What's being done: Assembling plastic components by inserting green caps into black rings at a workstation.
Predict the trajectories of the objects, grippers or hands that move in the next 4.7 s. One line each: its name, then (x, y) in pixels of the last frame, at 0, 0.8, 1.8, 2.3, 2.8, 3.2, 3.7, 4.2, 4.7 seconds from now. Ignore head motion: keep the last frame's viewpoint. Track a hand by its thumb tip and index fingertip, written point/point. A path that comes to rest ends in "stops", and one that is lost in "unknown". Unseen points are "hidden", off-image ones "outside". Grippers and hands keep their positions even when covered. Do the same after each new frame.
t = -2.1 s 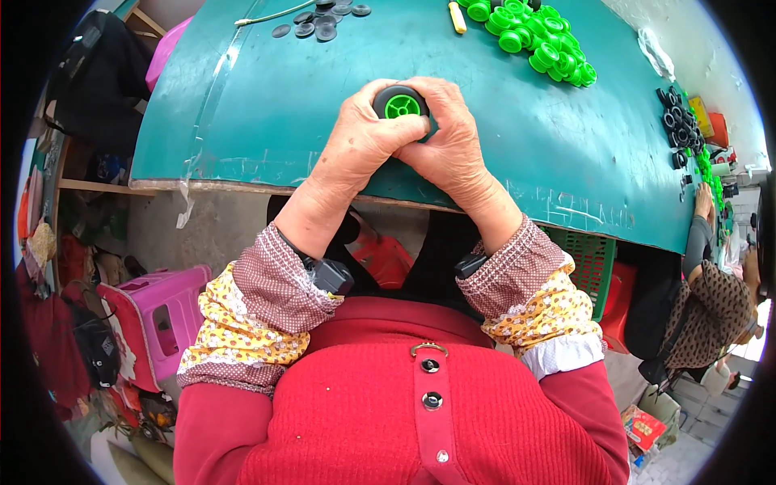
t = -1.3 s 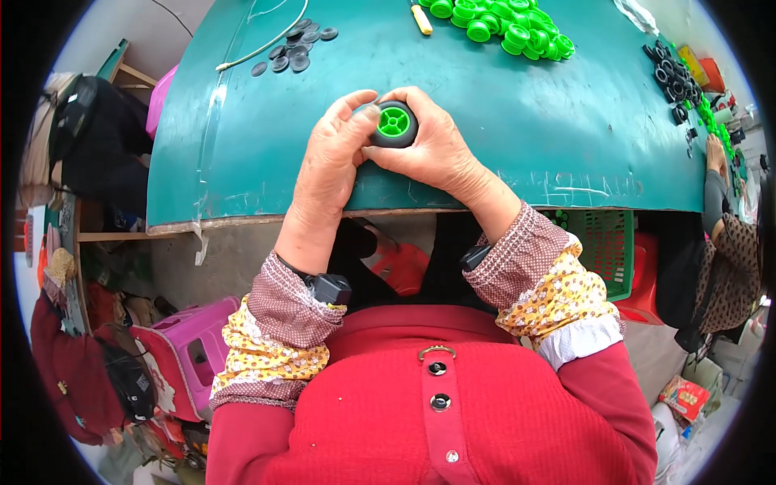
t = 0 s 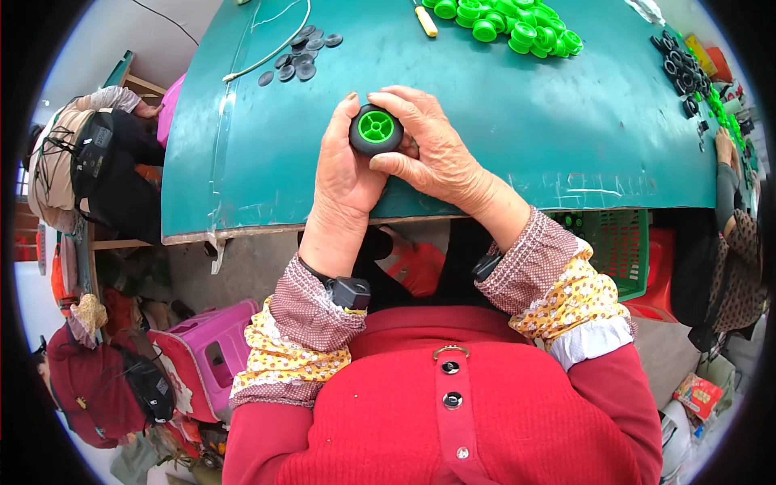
black toy wheel with green hub: (376, 129) (390, 133) (391, 134) (383, 139) (381, 142) (383, 131) (388, 139) (391, 112) (410, 108)
left hand: (343, 96)/(380, 100) (352, 98)/(390, 104) (359, 95)/(394, 99) (356, 105)/(386, 111) (363, 109)/(384, 116) (341, 91)/(396, 107) (362, 104)/(389, 109) (353, 96)/(399, 103) (393, 105)/(413, 116)
right hand: (371, 174)/(375, 101) (378, 173)/(383, 106) (383, 165)/(383, 104) (375, 176)/(378, 112) (374, 181)/(379, 116) (382, 163)/(384, 106) (379, 174)/(383, 112) (392, 131)/(390, 108) (429, 87)/(409, 92)

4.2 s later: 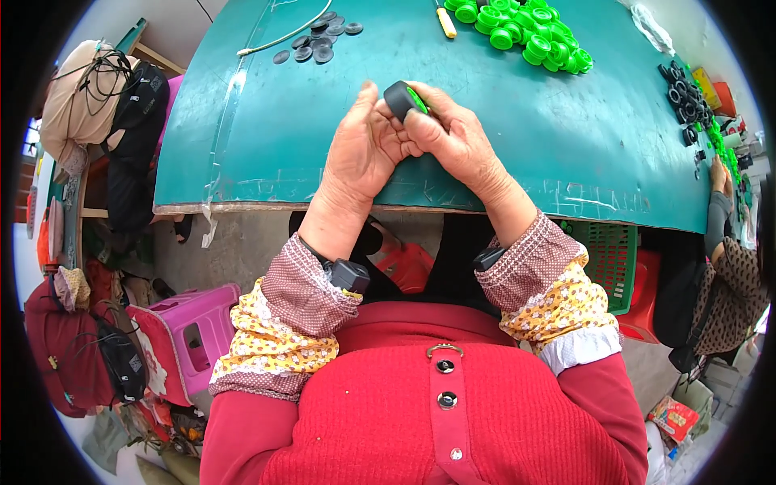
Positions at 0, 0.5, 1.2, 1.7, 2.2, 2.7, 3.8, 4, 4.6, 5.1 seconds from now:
black toy wheel with green hub: (406, 102) (425, 101) (512, 122) hidden hidden hidden hidden hidden hidden hidden
black rubber tire ring: hidden hidden hidden outside outside outside (389, 59) (401, 79) (416, 51) (419, 54)
green plastic hub cap: (501, 39) (501, 39) (501, 39) (501, 39) (501, 39) (501, 39) (501, 39) (501, 39) (499, 50) (501, 62)
left hand: (370, 82)/(414, 96) (409, 95)/(426, 110) (409, 96)/(422, 104) (431, 114)/(438, 122) (436, 118)/(438, 128) outside (388, 62)/(401, 35) (400, 86)/(407, 61) (411, 37)/(419, 37) (401, 35)/(420, 40)
right hand: (406, 120)/(404, 99) (445, 83)/(425, 86) (527, 127)/(521, 106) (641, 253)/(652, 245) (515, 59)/(524, 56) (495, 70)/(502, 56) (500, 59)/(504, 51) (498, 52)/(510, 35) (496, 59)/(508, 52) (495, 70)/(513, 58)

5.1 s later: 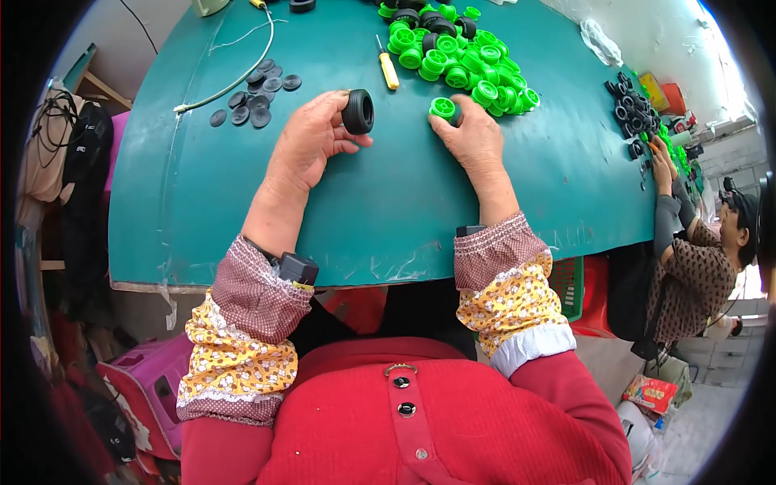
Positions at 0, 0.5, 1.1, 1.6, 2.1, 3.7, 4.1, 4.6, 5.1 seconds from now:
black rubber tire ring: (358, 112) (342, 106) (332, 113) (335, 111) (323, 98) (336, 103) (335, 103) (341, 104) (332, 101)
green plastic hub cap: (443, 110) (327, 100) (344, 96) (341, 98) (327, 99) (342, 107) (340, 106) (346, 107) (337, 103)
left hand: (339, 95)/(359, 95) (303, 88)/(338, 88) (315, 79)/(340, 88) (325, 81)/(349, 89) (334, 94)/(340, 90) (360, 106)/(347, 89) (357, 105)/(347, 88) (354, 104)/(348, 88) (346, 103)/(340, 82)
right hand: (437, 118)/(455, 101) (328, 115)/(337, 85) (341, 108)/(354, 86) (335, 113)/(348, 85) (323, 129)/(338, 85) (352, 94)/(336, 95) stops

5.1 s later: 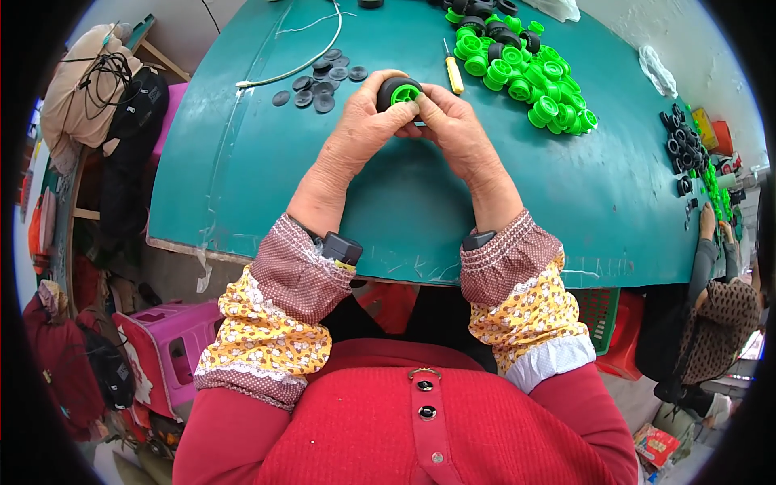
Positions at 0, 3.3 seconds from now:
black rubber tire ring: (399, 97) (399, 132)
green plastic hub cap: (405, 98) (397, 132)
left hand: (414, 100)/(409, 80) (410, 154)/(405, 99)

